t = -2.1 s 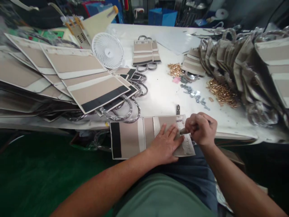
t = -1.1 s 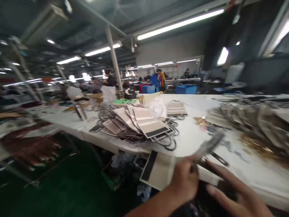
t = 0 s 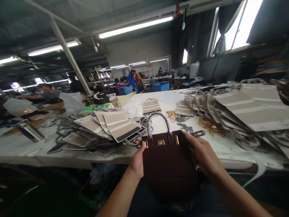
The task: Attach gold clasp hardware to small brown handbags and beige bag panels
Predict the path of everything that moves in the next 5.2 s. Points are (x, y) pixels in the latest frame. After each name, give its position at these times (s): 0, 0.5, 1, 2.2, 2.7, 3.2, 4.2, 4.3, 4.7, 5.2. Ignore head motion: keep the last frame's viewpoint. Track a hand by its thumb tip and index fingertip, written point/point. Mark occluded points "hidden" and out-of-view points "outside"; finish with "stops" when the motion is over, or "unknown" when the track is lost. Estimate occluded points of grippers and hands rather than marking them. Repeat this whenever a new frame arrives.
brown handbag panel with beige backing and handles: (169, 169) (164, 180) (159, 174) hidden hidden (163, 176) (165, 174) (167, 168) (174, 160) (173, 159)
left hand: (145, 142)/(160, 143) (146, 152)/(161, 159) unknown
right hand: (185, 134)/(179, 141) (171, 147)/(171, 159) (167, 169)/(161, 168) unknown

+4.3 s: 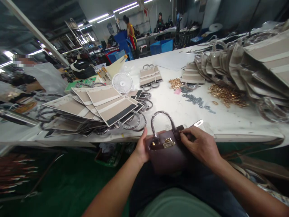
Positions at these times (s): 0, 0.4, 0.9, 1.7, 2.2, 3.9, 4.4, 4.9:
brown handbag panel with beige backing and handles: (169, 154) (177, 140) (176, 139) (174, 130) (173, 128) (178, 143) (199, 172) hidden
pale hand tool with dark handle: hidden hidden (189, 130) (183, 139) (176, 134) hidden hidden hidden
left hand: (150, 130)/(167, 137) (165, 132)/(162, 122) (166, 129)/(165, 127) (162, 128)/(164, 126) (163, 129)/(165, 127) (162, 148)/(161, 142) unknown
right hand: (182, 135)/(181, 135) (186, 127)/(187, 128) (182, 108)/(184, 114) (182, 142)/(180, 133) (177, 138)/(174, 128) unknown

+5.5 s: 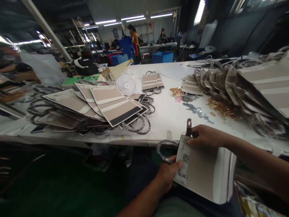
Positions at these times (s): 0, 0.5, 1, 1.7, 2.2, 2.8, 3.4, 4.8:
brown handbag panel with beige backing and handles: (205, 169) (199, 145) (201, 143) (206, 148) (202, 146) (212, 155) (211, 153) (203, 149)
pale hand tool with dark handle: hidden (187, 127) (181, 129) (178, 124) (175, 129) hidden hidden hidden
left hand: (184, 162)/(185, 158) (172, 142)/(172, 146) (173, 140)/(173, 146) (175, 143)/(176, 145) (174, 144)/(175, 146) (176, 144)/(175, 146) (176, 142)/(174, 131) (174, 140)/(172, 129)
right hand: (188, 142)/(186, 143) (188, 116)/(187, 122) (185, 121)/(186, 128) (168, 121)/(174, 131) (172, 124)/(179, 135) (181, 136)/(180, 135) (180, 132)/(180, 133) (210, 121)/(211, 122)

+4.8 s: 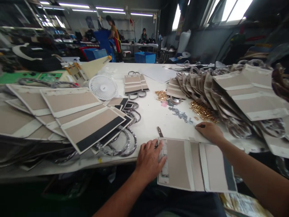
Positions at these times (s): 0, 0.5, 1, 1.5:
brown handbag panel with beige backing and handles: (196, 166) (193, 172) (196, 179) (199, 178)
small gray metal backing plate: (197, 126) (182, 134) (163, 144) (164, 143)
left hand: (165, 157)/(162, 143) (167, 159)/(162, 144) (166, 158)/(162, 144) (162, 144)/(160, 140)

